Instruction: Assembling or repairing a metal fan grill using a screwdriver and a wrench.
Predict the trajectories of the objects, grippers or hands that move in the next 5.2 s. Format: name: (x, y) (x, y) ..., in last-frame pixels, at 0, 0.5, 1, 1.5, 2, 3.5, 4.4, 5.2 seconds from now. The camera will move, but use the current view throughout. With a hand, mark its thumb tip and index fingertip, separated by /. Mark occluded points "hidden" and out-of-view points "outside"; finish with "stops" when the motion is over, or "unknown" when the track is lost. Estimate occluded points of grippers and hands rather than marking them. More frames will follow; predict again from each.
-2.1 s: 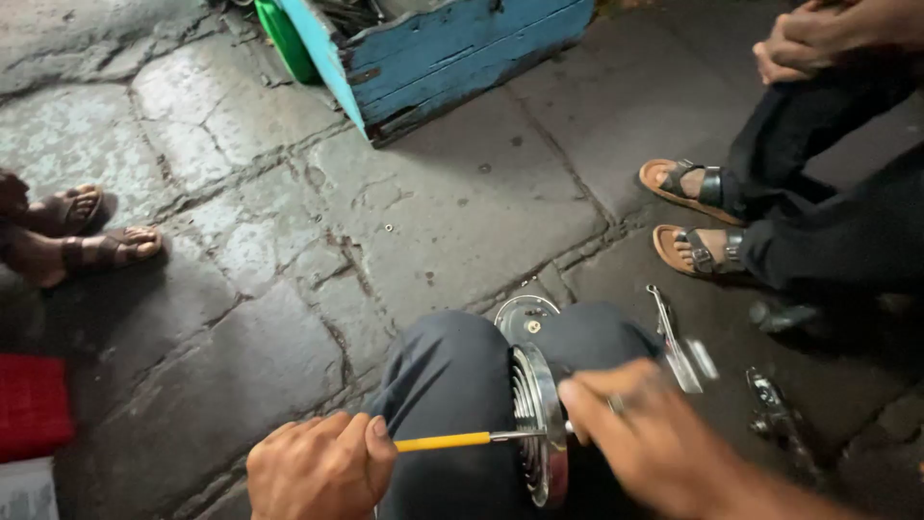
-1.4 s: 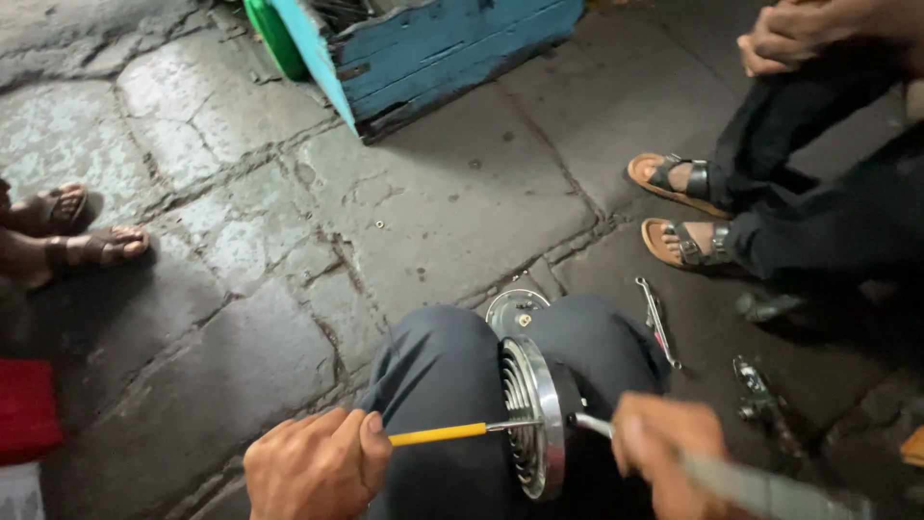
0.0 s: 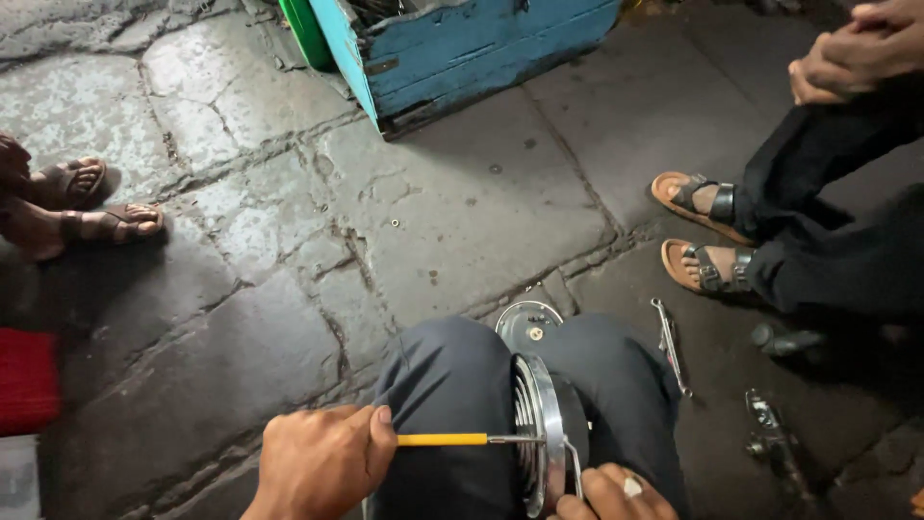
long silver ring wrench: (577, 480) (688, 374) (643, 393) (656, 501) (573, 312) (578, 315) (586, 489) (628, 486)
right hand: (551, 479)/(572, 494) (610, 379)/(637, 434) (578, 394)/(602, 429) (616, 472)/(641, 487) (544, 346)/(575, 366) (551, 354)/(586, 371) (562, 510)/(589, 512) (563, 475)/(584, 484)

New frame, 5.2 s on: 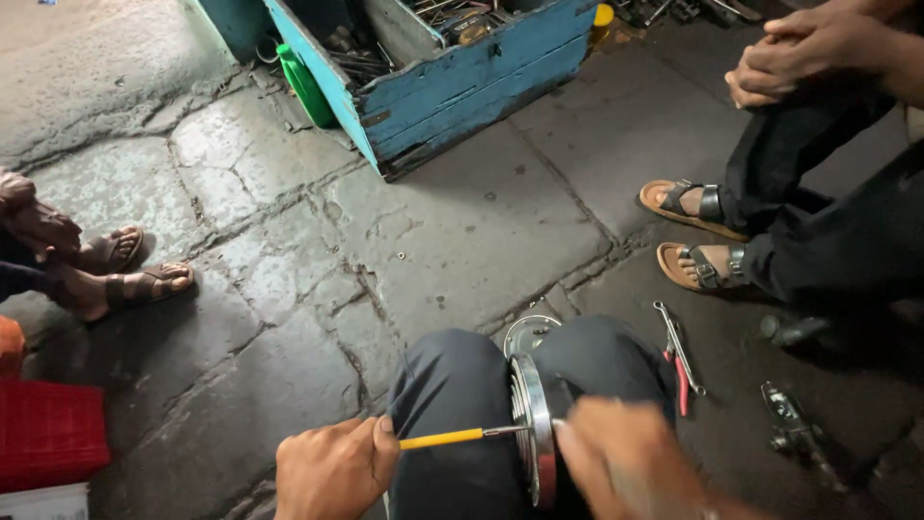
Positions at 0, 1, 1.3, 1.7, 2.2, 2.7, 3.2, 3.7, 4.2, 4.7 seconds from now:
yellow-shafted screwdriver: (435, 439) (428, 443) (426, 444) (428, 447) (428, 446) (421, 442) (418, 452) stops
long silver ring wrench: (635, 484) (555, 326) (550, 324) (550, 327) (583, 489) (554, 321) (546, 324) (563, 468) (613, 423) (576, 406)
left hand: (381, 419)/(370, 446) (372, 422)/(360, 453) (371, 425)/(359, 455) (375, 426)/(361, 453) (373, 424)/(361, 456) (367, 425)/(361, 441) stops
right hand: (573, 478)/(593, 486) (529, 361)/(561, 371) (526, 358)/(560, 367) (524, 362)/(551, 379) (558, 511)/(586, 505) (515, 343)/(559, 374) (510, 344)/(547, 384) (544, 498)/(578, 490) (569, 429)/(565, 445) (547, 432)/(547, 442)

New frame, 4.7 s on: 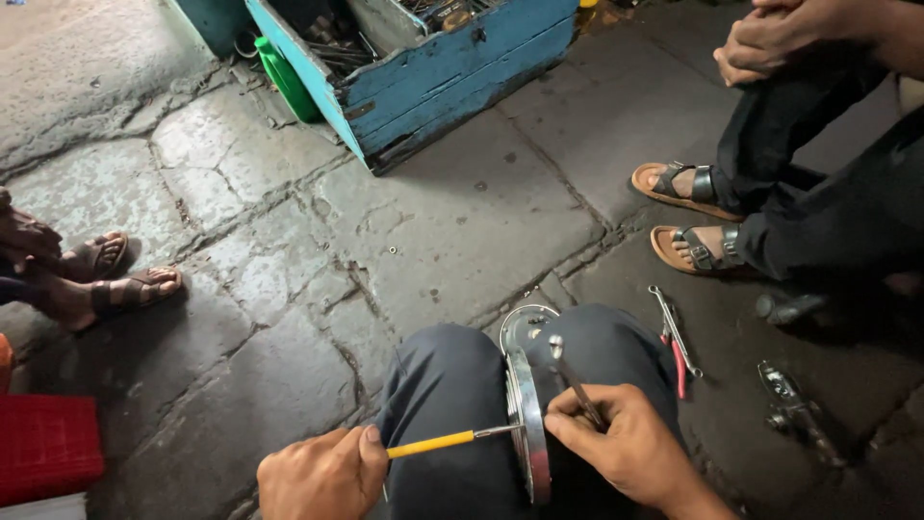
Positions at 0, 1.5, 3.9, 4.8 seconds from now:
yellow-shafted screwdriver: (424, 445) (420, 452) (422, 456) (421, 489)
long silver ring wrench: (580, 394) (569, 429) (623, 239) (513, 452)
left hand: (370, 427)/(361, 455) (365, 432)/(358, 457) (370, 441)/(359, 447) (369, 461)/(347, 492)
right hand: (551, 421)/(552, 432) (546, 436)/(542, 431) (592, 254)/(593, 264) (507, 446)/(520, 445)

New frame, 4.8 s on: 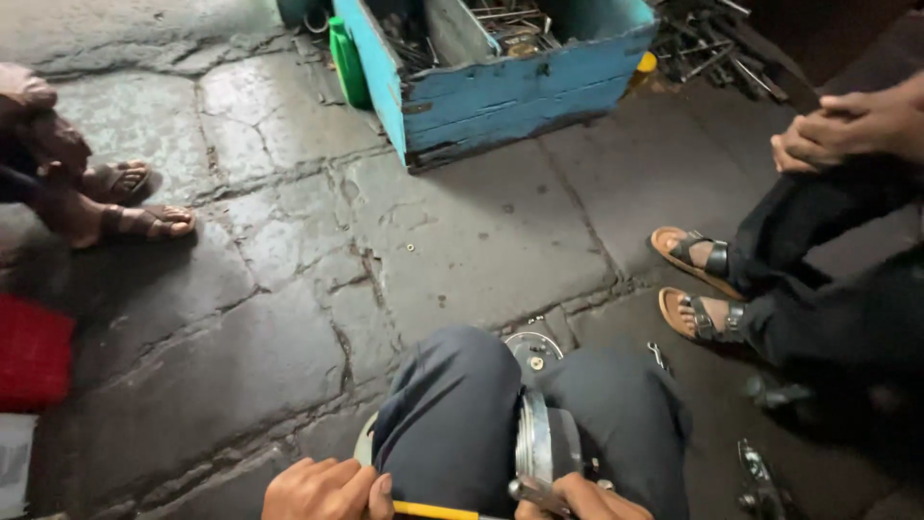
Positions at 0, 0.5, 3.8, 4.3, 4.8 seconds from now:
yellow-shafted screwdriver: (430, 511) (421, 481) (379, 453) (377, 448) (441, 485)
long silver ring wrench: (537, 494) (686, 475) hidden hidden outside
round chrome grill assembly: (541, 448) (541, 448) hidden hidden (568, 478)
left hand: (382, 470)/(354, 498) (368, 451)/(343, 480) (359, 448)/(320, 506) (359, 447)/(324, 482) outside/(357, 491)
right hand: (531, 486)/(545, 488) (637, 474)/(641, 501) unknown

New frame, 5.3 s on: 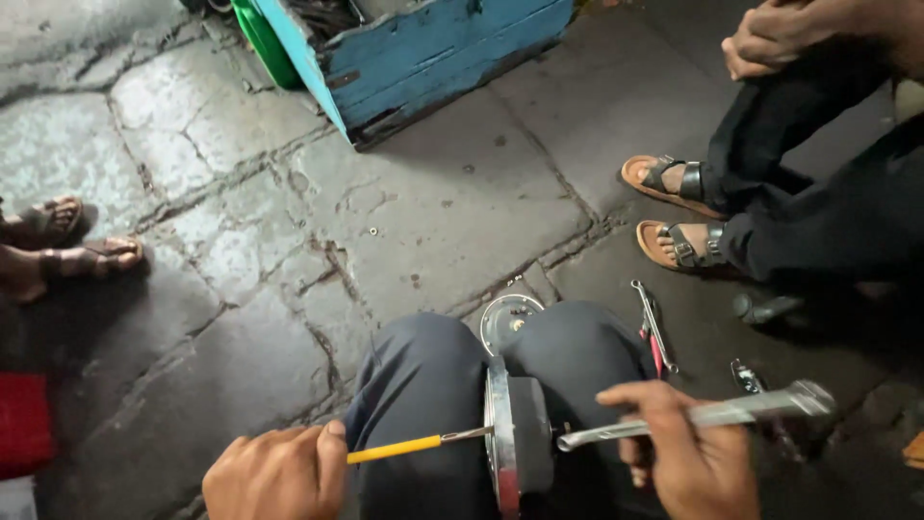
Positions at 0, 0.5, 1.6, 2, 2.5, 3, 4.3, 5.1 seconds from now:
yellow-shafted screwdriver: (390, 449) (406, 442) (414, 457) (414, 447) (404, 453) (408, 458) (399, 448) (398, 455)
long silver ring wrench: (693, 417) (592, 345) (597, 379) (564, 485) (629, 353) (533, 335) (560, 362) (525, 336)
left hand: (330, 425)/(322, 443) (352, 412)/(328, 435) (356, 423)/(339, 451) (359, 417)/(342, 446) (349, 424)/(333, 450) (337, 430)/(324, 458) (343, 421)/(330, 437) (339, 424)/(324, 449)
right hand: (660, 386)/(619, 408) (548, 329)/(557, 383) (563, 433)/(563, 444) (566, 490)/(567, 489) (584, 378)/(578, 412) (523, 349)/(538, 391) (554, 393)/(557, 410) (517, 339)/(528, 379)

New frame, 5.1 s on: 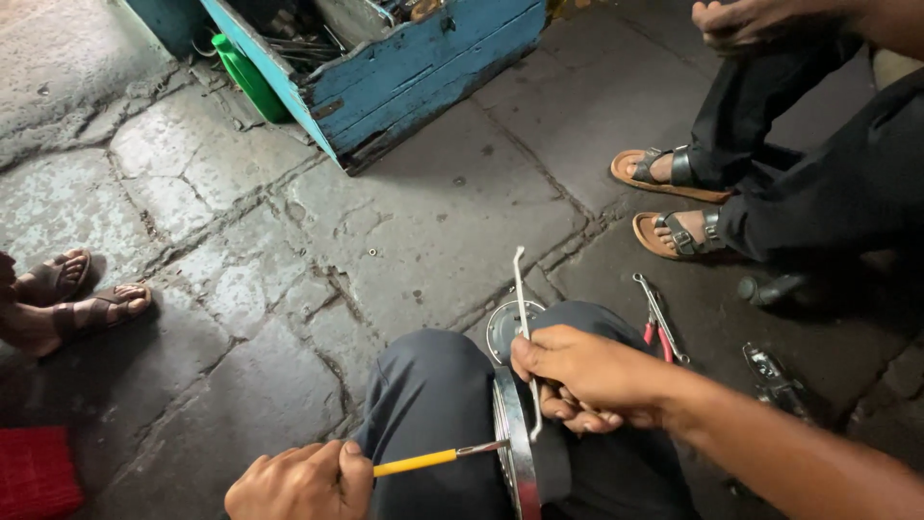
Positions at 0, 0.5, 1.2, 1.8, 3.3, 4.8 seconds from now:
long silver ring wrench: (525, 335) (563, 489) (543, 331) (532, 345) (565, 373) (657, 439)
right hand: (518, 339)/(532, 378) (573, 493)/(573, 494) (531, 335)/(547, 376) (521, 338)/(535, 379) (535, 398)/(534, 400) (582, 422)/(582, 417)

